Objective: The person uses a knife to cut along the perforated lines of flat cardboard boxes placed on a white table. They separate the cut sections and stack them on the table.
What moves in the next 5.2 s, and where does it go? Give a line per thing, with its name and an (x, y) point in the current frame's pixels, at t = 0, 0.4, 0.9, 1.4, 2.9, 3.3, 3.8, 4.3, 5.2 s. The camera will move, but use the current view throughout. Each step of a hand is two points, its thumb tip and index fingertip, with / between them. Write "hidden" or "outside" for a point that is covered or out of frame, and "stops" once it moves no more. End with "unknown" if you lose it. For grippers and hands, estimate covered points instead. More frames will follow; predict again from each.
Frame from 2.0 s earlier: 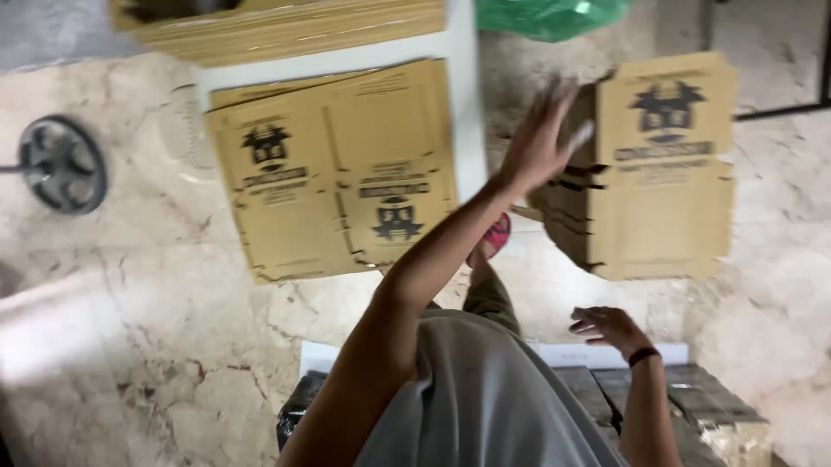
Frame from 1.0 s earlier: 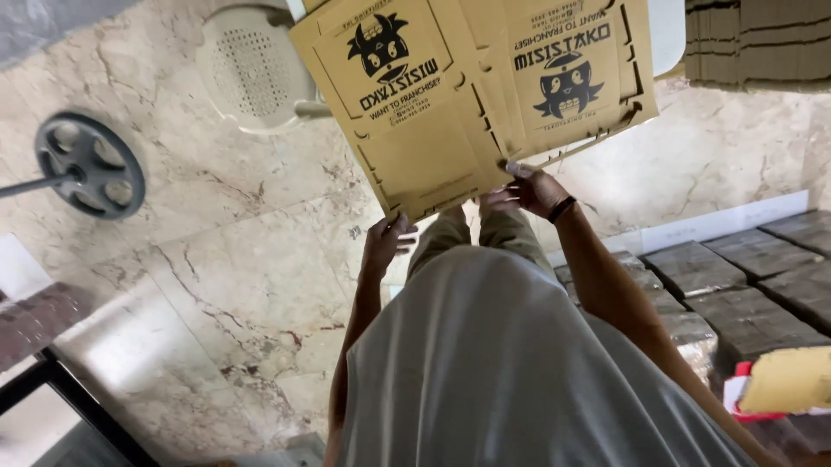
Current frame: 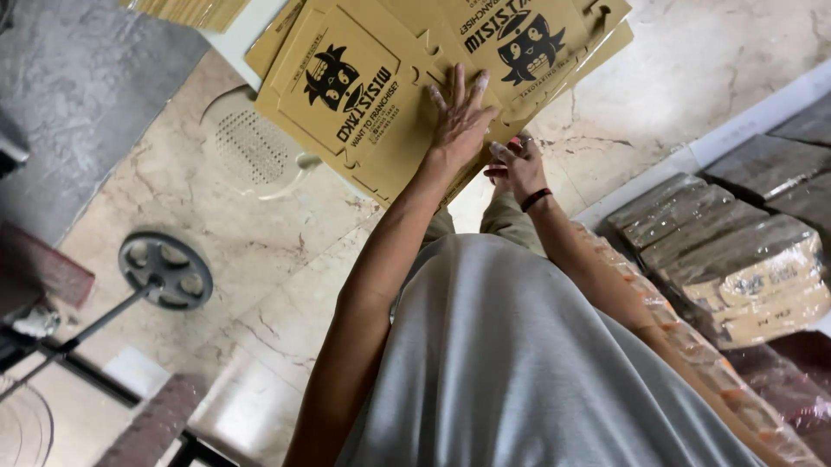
cardboard offcut frame: (435, 54) (422, 59) (417, 45) (427, 67) (425, 76) (393, 79) (403, 82) (412, 84) (302, 151)
left hand: (464, 120)/(494, 117) (473, 128)/(490, 122) (456, 132)/(480, 103) (455, 151)/(424, 96) (436, 173)/(426, 122) (439, 219)/(428, 212) (432, 221)/(432, 212) (434, 221)/(447, 200) (263, 216)/(267, 246)
right hand: (494, 145)/(504, 139) (488, 142)/(491, 137) (485, 158)/(492, 147) (471, 143)/(473, 158) (447, 169)/(454, 188) (450, 180)/(456, 192) (500, 189)/(490, 140) (486, 166)/(467, 147) (419, 37)/(412, 3)

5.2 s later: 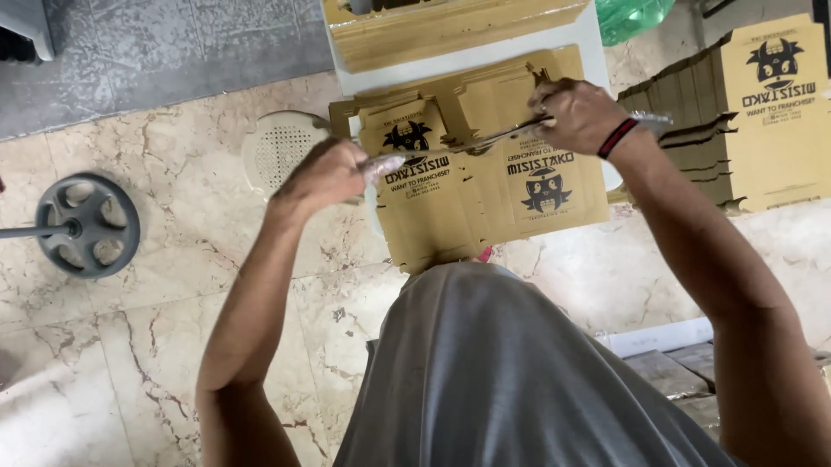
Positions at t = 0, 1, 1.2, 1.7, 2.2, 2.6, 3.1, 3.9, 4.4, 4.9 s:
cardboard offcut frame: (457, 140) (524, 91) (536, 97) (555, 108) (539, 81) (495, 131) (487, 164) (478, 155) (482, 169) (485, 168)
left hand: (386, 171)/(368, 195) (353, 120)/(357, 124) (362, 105)/(356, 122) (378, 134)/(369, 112) (390, 65)/(378, 79) (435, 261)/(411, 250) (441, 259)/(433, 236) (378, 209)/(386, 175) stops
right hand: (531, 129)/(533, 112) (694, 105)/(687, 109) (713, 93)/(726, 121) (750, 96)/(750, 130) (724, 30)/(720, 39) (629, 204)/(630, 189) (578, 236)/(584, 224) (608, 175)/(610, 177) (591, 174)/(597, 178) (591, 175)/(599, 178)

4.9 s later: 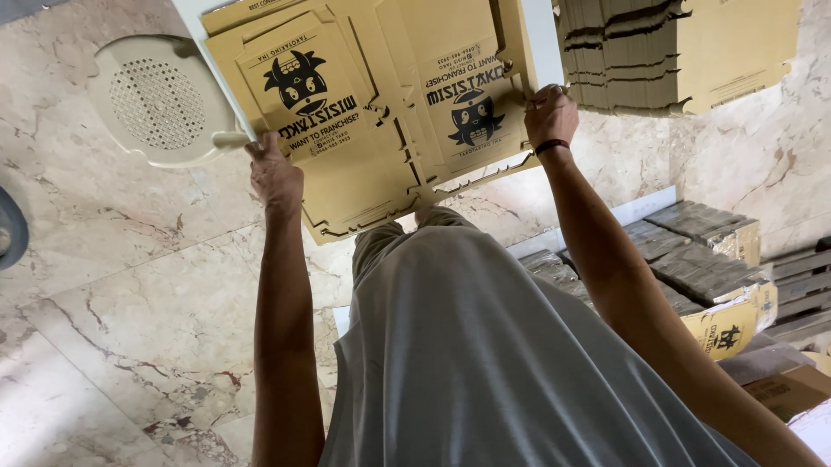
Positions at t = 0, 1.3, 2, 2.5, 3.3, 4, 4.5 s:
cardboard offcut frame: (399, 106) (389, 101) (388, 103) (385, 101) (394, 96) (391, 85) (396, 87)
left hand: (278, 173)/(274, 130) (282, 172)/(272, 133) (286, 170)/(276, 135) (277, 170)/(278, 130) (288, 158)/(287, 132) (262, 151)/(274, 122) (264, 138)/(266, 123)
right hand: (525, 96)/(533, 98) (539, 77)/(513, 50) (552, 124)/(567, 132) (509, 70)/(512, 51) (536, 75)/(508, 61) (552, 61)/(521, 45) (536, 69)/(519, 54)

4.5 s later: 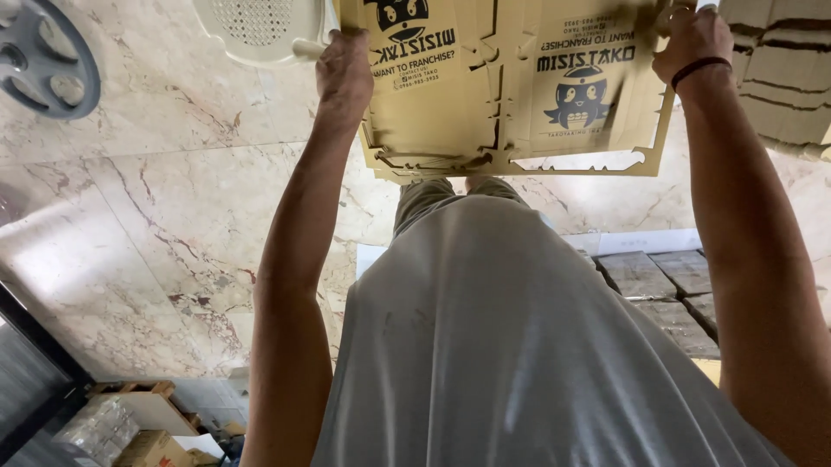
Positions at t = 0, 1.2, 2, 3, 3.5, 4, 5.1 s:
cardboard offcut frame: (509, 36) (498, 57) (498, 40) (508, 42) (506, 25) (519, 31) outside
left hand: (354, 57)/(359, 41) (382, 93)/(373, 27) (362, 82)/(375, 35) (357, 78)/(372, 49) (364, 61)/(375, 55) (355, 57)/(372, 32) outside
right hand: (673, 57)/(660, 34) (678, 55)/(657, 30) (672, 64)/(660, 30) (666, 62)/(652, 34) (670, 62)/(656, 37) (711, 55)/(691, 27) outside

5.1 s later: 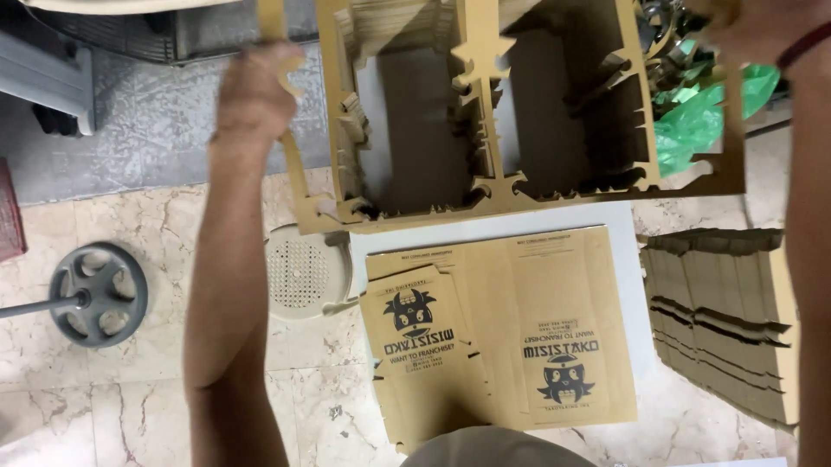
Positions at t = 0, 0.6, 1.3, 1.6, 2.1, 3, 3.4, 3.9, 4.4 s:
cardboard offcut frame: (483, 65) (483, 85) (477, 197) stops
printed die-cut cardboard box blanks: (422, 353) (422, 353) (422, 353) (422, 353) (430, 349) (609, 392) outside outside outside
left hand: (273, 104)/(308, 59) (343, 114)/(349, 87) (393, 381)/(348, 354) (427, 427)/(386, 415) (399, 430)/(377, 415) (578, 457)/(558, 424) outside/(823, 410) (660, 400)/(650, 382) (397, 428)/(387, 415)
right hand: (708, 34)/(706, 22) (647, 83)/(624, 47) (604, 368)/(609, 354) (531, 429)/(531, 417) (505, 412)/(514, 402) (684, 407)/(687, 381) outside outside (631, 413)/(631, 410)

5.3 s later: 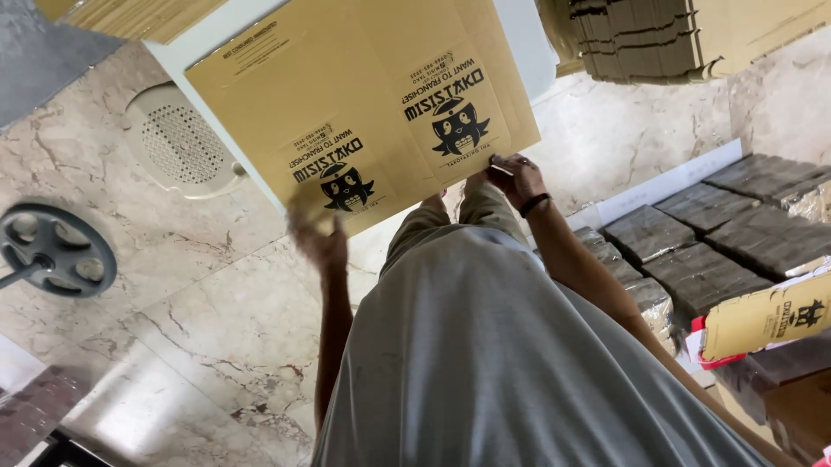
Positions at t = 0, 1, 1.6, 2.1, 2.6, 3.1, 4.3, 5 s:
left hand: (343, 209)/(299, 203) (461, 134)/(481, 75) (471, 151)/(479, 81) (472, 136)/(482, 76) (486, 98)/(466, 35) (479, 85)/(465, 20) (472, 62)/outside (466, 73)/(460, 9)
right hand: (496, 155)/(505, 161) (500, 139)/(508, 166) (502, 148)/(499, 167) (503, 138)/(493, 162) (510, 75)/(506, 94) (492, 36)/(487, 53) (496, 26)/(496, 63) (479, 12)/(488, 40)

